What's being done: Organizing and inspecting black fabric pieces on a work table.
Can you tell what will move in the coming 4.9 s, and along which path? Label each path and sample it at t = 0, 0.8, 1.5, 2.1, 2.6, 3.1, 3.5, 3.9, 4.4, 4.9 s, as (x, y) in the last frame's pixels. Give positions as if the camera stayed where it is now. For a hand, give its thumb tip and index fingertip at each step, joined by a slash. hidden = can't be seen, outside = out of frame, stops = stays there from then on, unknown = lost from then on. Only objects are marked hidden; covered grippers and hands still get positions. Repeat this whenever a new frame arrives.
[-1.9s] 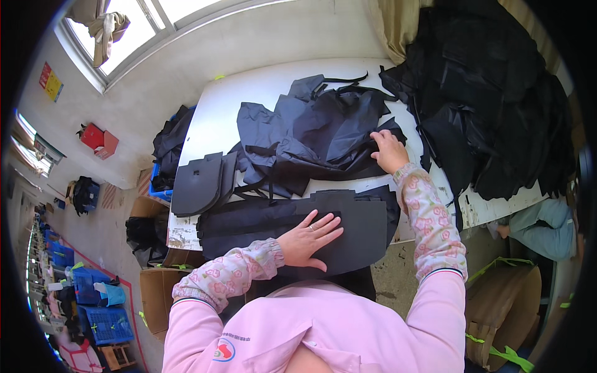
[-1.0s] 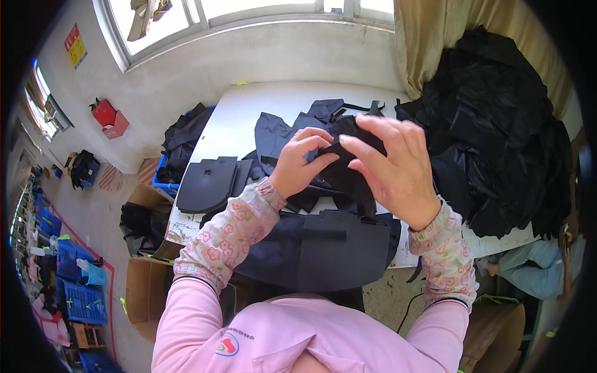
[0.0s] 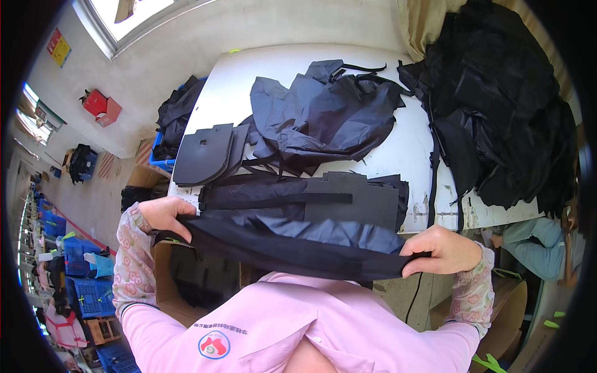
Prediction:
long black fabric piece with strap: (298, 247) (292, 218) (270, 219) (267, 221) (277, 216) (285, 219) (271, 221) stops
dark foam panel with slot: (202, 155) (202, 155) (202, 155) (202, 154) (225, 136) (262, 167) (294, 203) (295, 207) (342, 221) (338, 223)
left hand: (192, 243)/(194, 226) (222, 203)/(217, 190) (194, 171)/(204, 154) (219, 177)/(209, 159) (190, 161)/(195, 147) (216, 190)/(224, 173) (275, 197)/(270, 167) (275, 185)/(274, 180) (145, 197)/(146, 200) (326, 207)/(338, 189)
right hand: (407, 278)/(405, 266) (345, 252)/(333, 213) (302, 192)/(289, 148) (286, 187)/(286, 188) (288, 168)/(287, 165) (297, 161)/(296, 158) (290, 174)/(280, 171) (308, 204)/(291, 200) (361, 200)/(355, 180) (356, 208)/(350, 177)

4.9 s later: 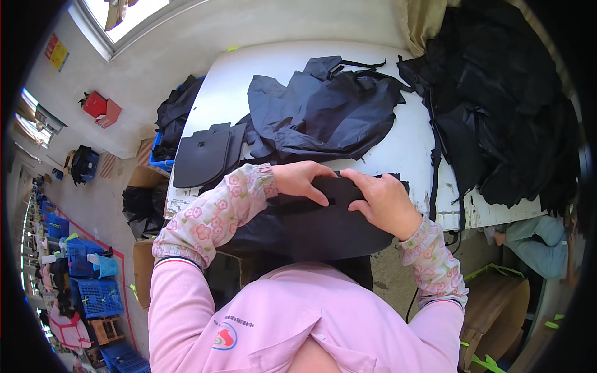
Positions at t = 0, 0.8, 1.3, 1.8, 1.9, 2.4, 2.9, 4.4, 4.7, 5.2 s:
long black fabric piece with strap: hidden (347, 125) (308, 105) (295, 131) (294, 127) (272, 145) (266, 150) (283, 225) (292, 218) (277, 215)
left hand: (325, 206)/(338, 187) (324, 169)/(326, 149) (260, 95)/(262, 94) (271, 106)/(271, 98) (278, 112)/(268, 88) (298, 112)/(285, 84) (235, 130)/(234, 110) (206, 210)/(202, 209) (219, 203)/(216, 204) (188, 200)/(190, 195)
right hand: (356, 207)/(349, 175) (364, 199)/(363, 173) (372, 159)/(374, 142) (305, 79)/(304, 66) (310, 73)/(307, 66) (303, 95)/(292, 81) (341, 165)/(348, 161) (374, 199)/(379, 188) (351, 218)/(346, 190) (341, 248)/(333, 208)

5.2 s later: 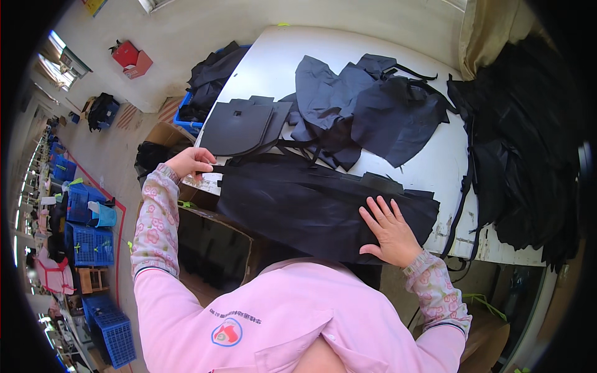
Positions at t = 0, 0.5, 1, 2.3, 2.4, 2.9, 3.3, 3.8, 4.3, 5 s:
long black fabric piece with strap: (312, 207) (308, 209) (315, 225) (315, 209) (353, 234) (288, 205) stops
dark foam panel with slot: (235, 127) (235, 127) (235, 127) (305, 159) (321, 191) (338, 212) (366, 227) (376, 231) (372, 232) (383, 234)
left hand: (211, 169)/(214, 164) (197, 161)/(200, 159) (301, 185)/(296, 180) (253, 190)/(275, 165) (277, 224)/(305, 200) (325, 185)/(324, 179) (183, 145)/(184, 150) (336, 188)/(345, 162) (364, 213)/(382, 198) (345, 256)/(377, 221)
right hand: (361, 252)/(363, 210) (364, 251)/(364, 209) (296, 193)/(293, 167) (337, 159)/(338, 155) (336, 165)/(336, 156) (348, 209)/(331, 192) (388, 203)/(384, 182) (392, 215)/(393, 184) (392, 219)/(394, 187) (406, 173)/(410, 152)

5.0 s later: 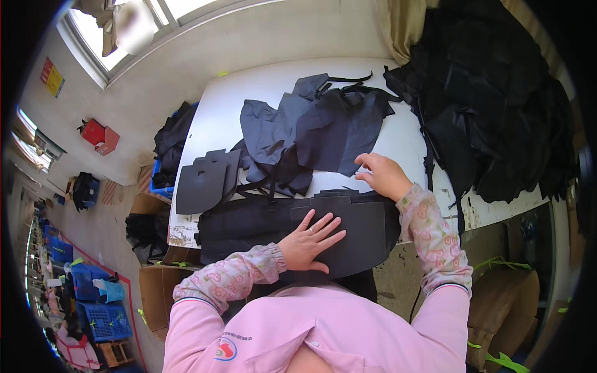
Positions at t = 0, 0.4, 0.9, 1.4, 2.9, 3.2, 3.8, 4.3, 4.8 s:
long black fabric piece with strap: (340, 129) (339, 132) (324, 124) (250, 133) (270, 185) (290, 201) (309, 163) (305, 152) (313, 165)
left hand: (326, 273)/(344, 233) (314, 237)/(320, 214) (307, 178)/(298, 157) (287, 131)/(276, 115) (244, 188)/(252, 170) (276, 207)/(281, 193) (255, 163)/(251, 116) (279, 194)/(247, 150) (262, 194)/(242, 162)
right hand: (361, 179)/(359, 159) (355, 167)/(352, 162) (340, 103)/(338, 98) (246, 117)/(242, 112) (329, 212)/(304, 208) (268, 123)/(260, 94) outside outside outside

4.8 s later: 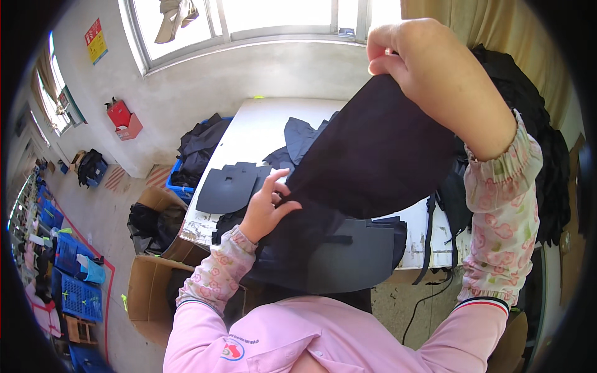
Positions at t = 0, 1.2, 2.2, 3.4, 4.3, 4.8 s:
long black fabric piece with strap: (350, 177) (304, 255) (306, 252) (285, 246) (298, 247) (286, 256)
dark foam panel with slot: (225, 189) (225, 189) (225, 189) (225, 190) (270, 194) (298, 237)
left hand: (293, 202)/(283, 171) (190, 257)/(189, 254) (243, 233)/(238, 230) (243, 211)/(232, 194) (235, 206)/(242, 196) (296, 230)/(293, 213)
right hand: (381, 57)/(384, 55) (415, 228)/(412, 224) (342, 274)/(336, 242) (300, 228)/(297, 225) (304, 206)/(307, 204) (306, 217)/(298, 213)

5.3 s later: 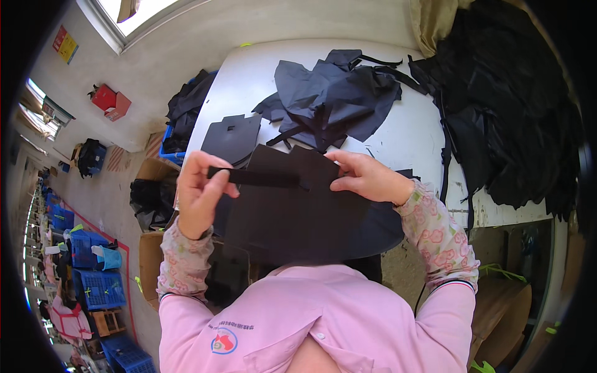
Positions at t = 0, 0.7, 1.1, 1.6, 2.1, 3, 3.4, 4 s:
dark foam panel with slot: (294, 207) (283, 226) (327, 223) (352, 218) (347, 221) (356, 216) stops
long black fabric piece with strap: (347, 101) (347, 101) (347, 101) (347, 101) (347, 101) (350, 98) (354, 102) (308, 166)
left hand: (226, 174)/(224, 167) (188, 200)/(193, 189) (159, 190)/(160, 191) (290, 183)/(292, 163) (340, 210)/(354, 195) (332, 136)/(326, 120) (304, 122)/(306, 119) (265, 145)/(267, 142)
right hand: (334, 188)/(320, 168) (292, 190)/(289, 164) (347, 198)/(357, 188) (371, 204)/(379, 184) (371, 205)/(380, 185) (369, 172)/(373, 153) (394, 156)/(397, 145) (378, 148)/(372, 139)

